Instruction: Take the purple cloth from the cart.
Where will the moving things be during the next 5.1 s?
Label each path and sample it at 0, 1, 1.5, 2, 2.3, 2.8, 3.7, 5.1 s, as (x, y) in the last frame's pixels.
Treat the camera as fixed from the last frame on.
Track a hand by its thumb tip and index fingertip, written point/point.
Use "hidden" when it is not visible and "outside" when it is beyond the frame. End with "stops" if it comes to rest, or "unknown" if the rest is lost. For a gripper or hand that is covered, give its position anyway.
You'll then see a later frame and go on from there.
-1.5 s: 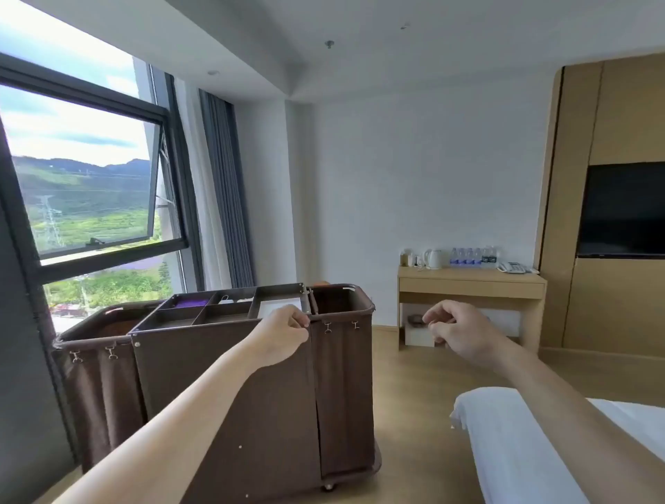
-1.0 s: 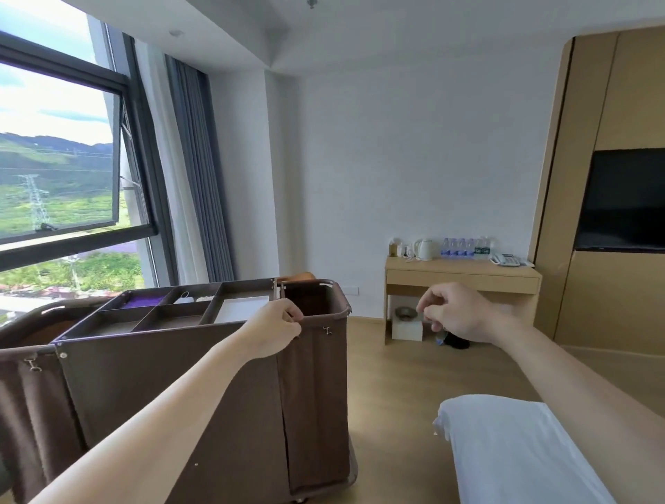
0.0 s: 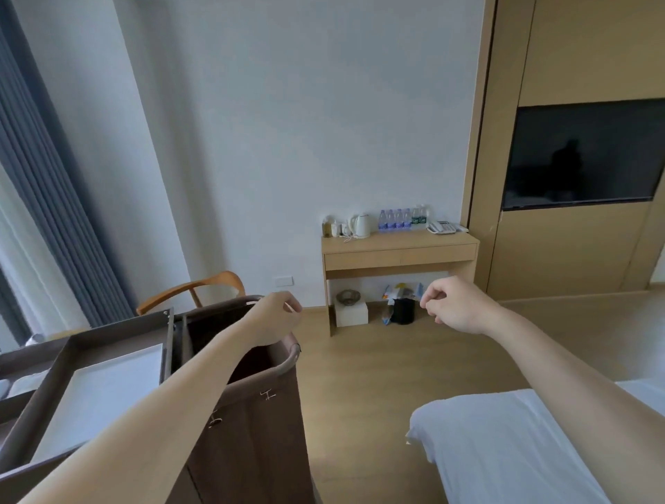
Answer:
left hand: (296, 315)/(301, 313) (339, 269)/(339, 270) (311, 245)/(313, 245) (279, 249)/(280, 245) (266, 243)/(267, 240) (231, 251)/(230, 249) (132, 279)/(129, 279) outside
right hand: (432, 300)/(424, 311) (423, 259)/(419, 263) (375, 236)/(372, 239) (326, 234)/(324, 236) (307, 229)/(305, 230) (259, 239)/(258, 240) (160, 259)/(158, 261) (7, 326)/(10, 327)

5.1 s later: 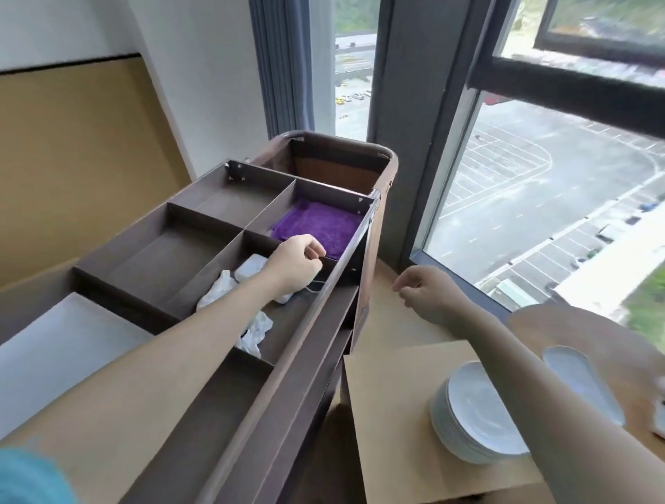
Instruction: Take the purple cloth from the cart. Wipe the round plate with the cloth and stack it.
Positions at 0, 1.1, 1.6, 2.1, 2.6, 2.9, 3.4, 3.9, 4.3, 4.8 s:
purple cloth: (318, 225) (337, 207) (442, 256) (529, 428) (572, 461) (561, 498) outside outside outside outside
left hand: (312, 262)/(322, 259) (316, 207)/(317, 202) (449, 241)/(447, 240) (526, 395)/(538, 401) (586, 460)/(584, 446) (573, 502)/(571, 500) outside outside outside outside
right hand: (404, 291)/(392, 292) (419, 268)/(409, 270) (446, 262)/(446, 257) (526, 387)/(509, 391) (567, 446)/(537, 442) (567, 503)/(539, 483) outside outside outside/(567, 498) outside/(567, 495)

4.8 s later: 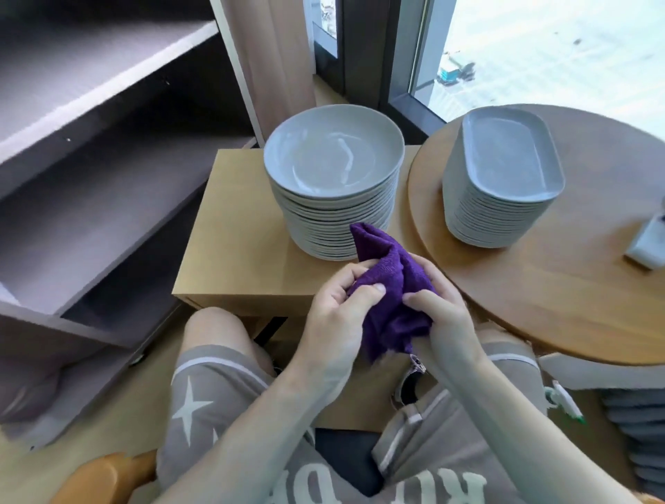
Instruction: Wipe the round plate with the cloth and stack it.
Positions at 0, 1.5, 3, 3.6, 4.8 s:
purple cloth: (389, 291) (340, 186) (356, 152) (368, 178) (348, 161)
left hand: (379, 287)/(393, 271) (310, 138)/(334, 126) (276, 192)/(256, 153) (281, 200)/(266, 154) (275, 188)/(263, 145)
right hand: (402, 302)/(386, 260) (341, 187)/(333, 142) (276, 163)/(281, 154) (287, 187)/(312, 182) (272, 180)/(273, 167)

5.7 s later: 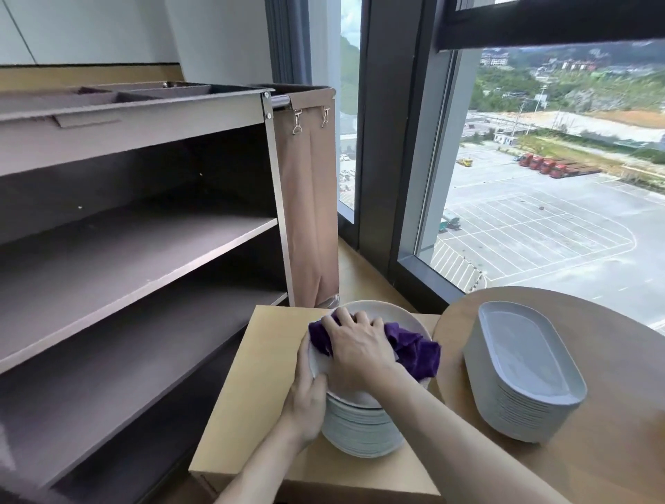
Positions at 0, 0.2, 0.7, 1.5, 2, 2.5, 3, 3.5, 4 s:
purple cloth: (389, 341) (388, 354) (405, 332) (405, 363) (393, 342) (387, 365) (396, 337) (389, 372) (409, 363)
left hand: (325, 371)/(312, 328) (321, 372)/(319, 329) (323, 376)/(323, 331) (315, 362)/(321, 333) (318, 354)/(314, 322) (319, 356)/(313, 324) (313, 362)/(318, 334) (313, 357)/(309, 330) (317, 352)/(317, 332)
right hand: (328, 361)/(331, 324) (324, 366)/(327, 349) (369, 329)/(367, 316) (349, 372)/(355, 357) (329, 342)/(335, 321) (345, 374)/(350, 361) (354, 337)/(353, 318) (326, 373)/(347, 363) (373, 364)/(382, 351)

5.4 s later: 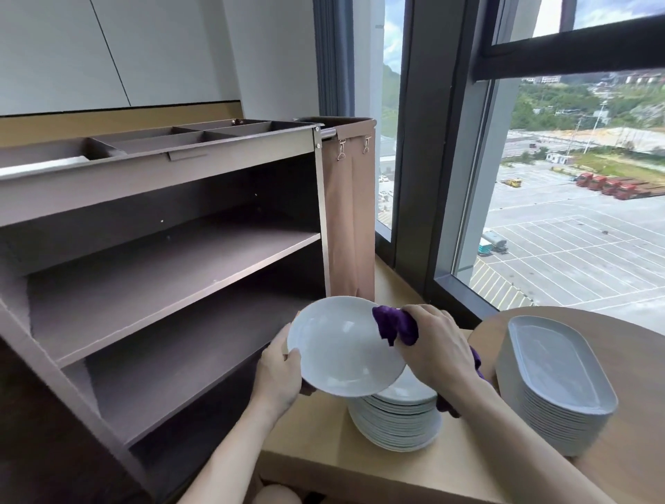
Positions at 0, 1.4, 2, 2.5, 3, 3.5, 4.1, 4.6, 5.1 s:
purple cloth: (416, 341) (418, 363) (416, 363) (431, 350) (416, 355) (433, 359) (414, 349) (430, 369) (423, 344)
round white plate: (346, 346) (286, 394) (290, 390) stops
left hand: (296, 350)/(312, 318) (262, 426)/(244, 406) (329, 350)/(316, 324) (355, 362)/(342, 328) (365, 339)/(345, 329) (355, 364)/(350, 332) (360, 342)/(354, 331) (347, 356)/(342, 329) (348, 352)/(347, 330)
right hand: (396, 333)/(395, 316) (380, 355)/(384, 341) (371, 363)/(382, 346) (400, 346)/(399, 328) (369, 363)/(356, 347) (397, 363)/(398, 344) (365, 350)/(358, 338) (389, 376)/(393, 358) (371, 338)/(389, 333)

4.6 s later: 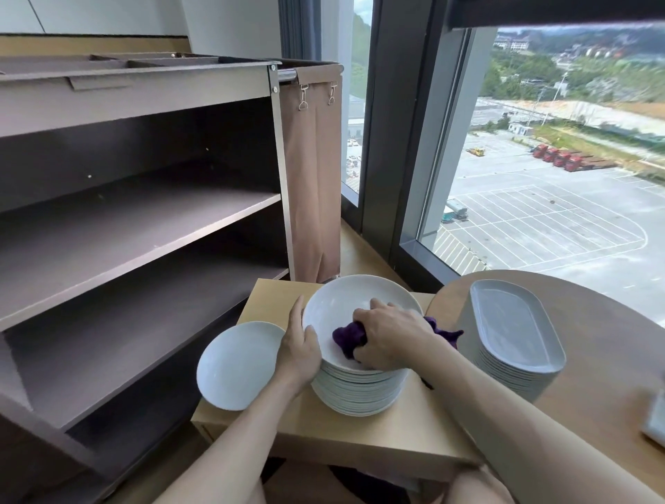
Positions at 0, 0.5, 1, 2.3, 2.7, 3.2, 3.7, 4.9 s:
purple cloth: (393, 337) (386, 311) (377, 336) (367, 348) (399, 323) (383, 318) (393, 340) (392, 324)
left hand: (306, 326)/(301, 298) (307, 321)/(307, 298) (313, 316)/(309, 296) (310, 316)/(307, 295) (310, 324)/(309, 297) (312, 313)/(309, 294) (317, 314)/(308, 293) (329, 359)/(335, 353)
right hand: (350, 345)/(355, 326) (332, 307)/(352, 301) (321, 325)/(330, 334) (323, 335)/(328, 325) (367, 315)/(369, 304) (321, 312)/(329, 304) (327, 332)/(336, 332) (349, 318)/(361, 315)

